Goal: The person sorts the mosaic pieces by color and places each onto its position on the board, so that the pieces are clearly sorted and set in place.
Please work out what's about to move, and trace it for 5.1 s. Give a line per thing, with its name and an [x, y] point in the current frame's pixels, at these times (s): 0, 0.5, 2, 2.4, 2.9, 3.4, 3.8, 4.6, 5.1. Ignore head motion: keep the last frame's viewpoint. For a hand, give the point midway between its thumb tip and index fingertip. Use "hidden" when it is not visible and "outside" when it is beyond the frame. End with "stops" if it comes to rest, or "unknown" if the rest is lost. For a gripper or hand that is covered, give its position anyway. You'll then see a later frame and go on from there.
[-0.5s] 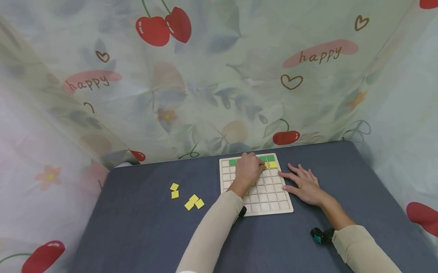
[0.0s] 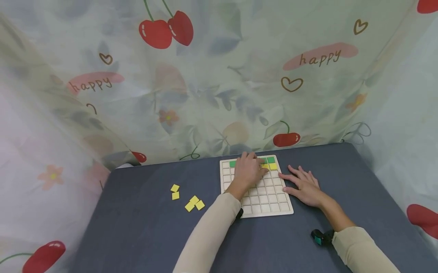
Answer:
yellow square mosaic tile: [200, 205] [200, 205] [200, 205] [200, 205] [200, 205] [200, 205] [199, 201] [201, 188] [215, 179]

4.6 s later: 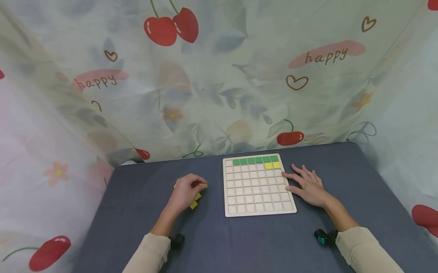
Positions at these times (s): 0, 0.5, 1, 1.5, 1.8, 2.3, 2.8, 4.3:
yellow square mosaic tile: [205, 186] [218, 177] [232, 169] [245, 168] [251, 166] [260, 167] stops
left hand: [208, 183] [219, 175] [232, 166] [245, 165] [251, 164] [259, 163] [260, 163] [255, 165]

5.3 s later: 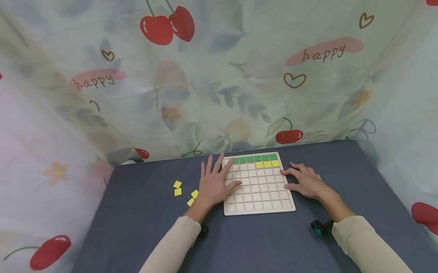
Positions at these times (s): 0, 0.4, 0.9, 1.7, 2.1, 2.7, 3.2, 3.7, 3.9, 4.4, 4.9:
yellow square mosaic tile: [195, 194] [195, 194] [195, 194] [195, 194] [195, 194] [194, 191] [203, 179] [217, 170] [222, 169] [235, 165] [246, 163]

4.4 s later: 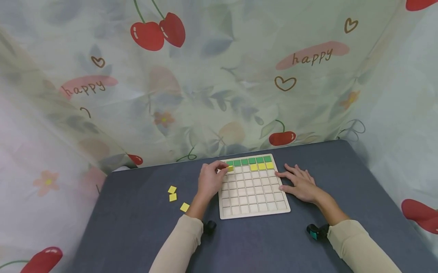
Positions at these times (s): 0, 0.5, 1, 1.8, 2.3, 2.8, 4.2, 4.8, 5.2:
yellow square mosaic tile: [229, 168] [240, 166] [246, 166] stops
left hand: [228, 166] [238, 163] [243, 163] [245, 165] [247, 163] [246, 164] [213, 177] [195, 186] [190, 192]

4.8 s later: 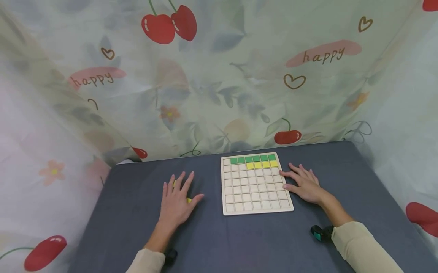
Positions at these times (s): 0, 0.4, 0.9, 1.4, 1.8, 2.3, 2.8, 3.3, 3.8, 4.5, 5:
yellow square mosaic tile: [189, 201] [189, 201] [189, 201] [189, 201] [192, 201] [198, 184] [206, 174] [222, 166] [233, 165] [243, 165] [243, 166]
left hand: [199, 182] [194, 188] [191, 198] [192, 200] [195, 200] [202, 184] [208, 172] [222, 164] [233, 162] [242, 162] [241, 163]

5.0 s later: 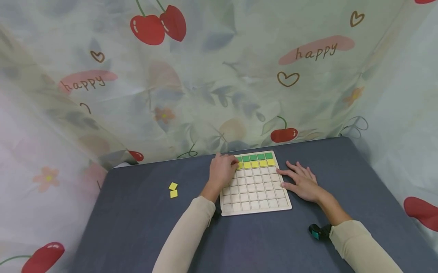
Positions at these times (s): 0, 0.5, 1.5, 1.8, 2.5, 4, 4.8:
left hand: [238, 163] [239, 164] [236, 164] [230, 168] [210, 172] [175, 182] [178, 176]

